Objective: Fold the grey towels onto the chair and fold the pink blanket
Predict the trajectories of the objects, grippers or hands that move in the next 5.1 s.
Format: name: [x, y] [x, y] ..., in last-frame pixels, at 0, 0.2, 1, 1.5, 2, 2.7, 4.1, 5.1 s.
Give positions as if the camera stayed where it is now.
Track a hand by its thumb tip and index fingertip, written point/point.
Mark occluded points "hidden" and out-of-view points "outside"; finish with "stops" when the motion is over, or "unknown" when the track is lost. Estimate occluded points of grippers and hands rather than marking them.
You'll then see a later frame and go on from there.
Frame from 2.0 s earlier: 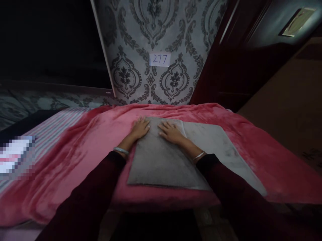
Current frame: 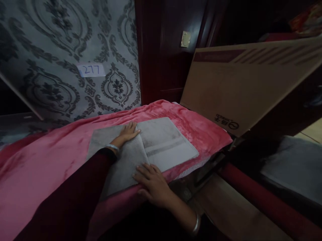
grey towel: [140, 149] [140, 149] [140, 149] [134, 150] [128, 152] [123, 157] [122, 160] [122, 160]
left hand: [140, 131]/[136, 124] [142, 143]/[140, 133] [142, 156]/[143, 145] [139, 151]/[141, 147] [121, 138]/[127, 136] [110, 148]/[113, 141] [125, 150]/[126, 142] [119, 135]/[115, 129]
right hand: [136, 194]/[132, 176] [136, 192]/[132, 176] [183, 140]/[185, 137] unknown

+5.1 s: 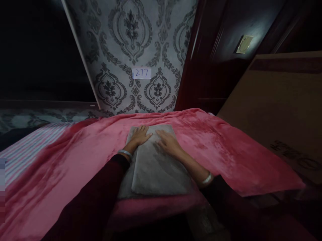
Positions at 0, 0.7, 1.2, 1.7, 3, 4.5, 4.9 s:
left hand: [151, 134]/[148, 127] [153, 137]/[148, 130] [158, 174]/[154, 153] [155, 189]/[151, 163] [134, 183]/[138, 170] [156, 186]/[161, 173] [153, 181]/[159, 179]
right hand: [155, 141]/[153, 132] [161, 136]/[161, 132] unknown

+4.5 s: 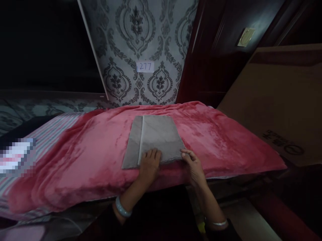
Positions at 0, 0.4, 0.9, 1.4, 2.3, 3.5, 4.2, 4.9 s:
grey towel: [154, 139] [154, 139] [137, 156] [130, 164] [129, 161] [139, 152] stops
left hand: [156, 162]/[161, 153] [154, 157]/[159, 156] [107, 165]/[124, 160] [96, 178]/[112, 171] [85, 174]/[105, 165] [138, 162]/[135, 147] [156, 161]/[158, 146] [124, 140]/[123, 131]
right hand: [182, 153]/[180, 152] [194, 153]/[185, 148] [175, 156]/[169, 141] [171, 150]/[159, 142] [152, 123]/[153, 124] [151, 134]/[150, 128] [157, 145]/[157, 137] [156, 145]/[156, 136]

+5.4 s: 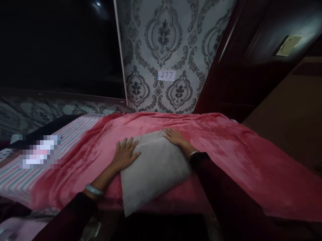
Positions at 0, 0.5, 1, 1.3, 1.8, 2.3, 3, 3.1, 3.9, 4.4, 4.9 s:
grey towel: [153, 166] [153, 166] [153, 166] [153, 166] [156, 162] [156, 152] [159, 154] stops
left hand: [139, 152]/[137, 142] [133, 149]/[130, 140] [126, 146]/[128, 139] [135, 158]/[135, 146] [124, 149]/[118, 140] [126, 132]/[120, 120] [154, 151]/[155, 141] unknown
right hand: [163, 135]/[163, 130] [167, 130]/[167, 126] [168, 143]/[168, 136] [167, 154]/[165, 144] [186, 146]/[185, 143] [186, 139]/[183, 135] [197, 168]/[197, 168] [197, 167]/[199, 169] [200, 168]/[200, 169] [199, 170]/[201, 172] [199, 172]/[201, 173]

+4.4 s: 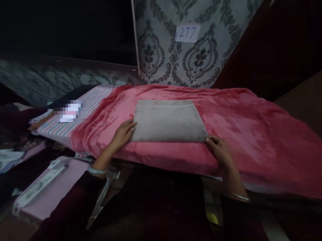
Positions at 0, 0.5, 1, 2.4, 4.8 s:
left hand: [134, 128]/[137, 124] [128, 139]/[129, 140] [130, 140]/[130, 139] [148, 126]/[148, 117] [139, 99]/[138, 101]
right hand: [204, 139]/[206, 141] [203, 140]/[205, 142] [203, 140]/[204, 141] [188, 124]/[188, 116] [185, 99]/[185, 102]

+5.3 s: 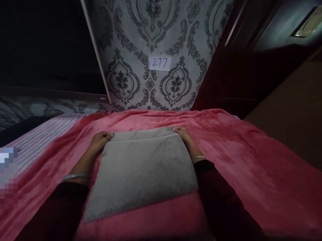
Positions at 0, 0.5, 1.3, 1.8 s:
left hand: [116, 135]/[111, 139] [117, 138]/[110, 143] [120, 144]/[112, 146] [119, 139]/[121, 135]
right hand: [170, 129]/[175, 132] [174, 131]/[178, 136] [172, 138]/[178, 139] [170, 129]/[168, 126]

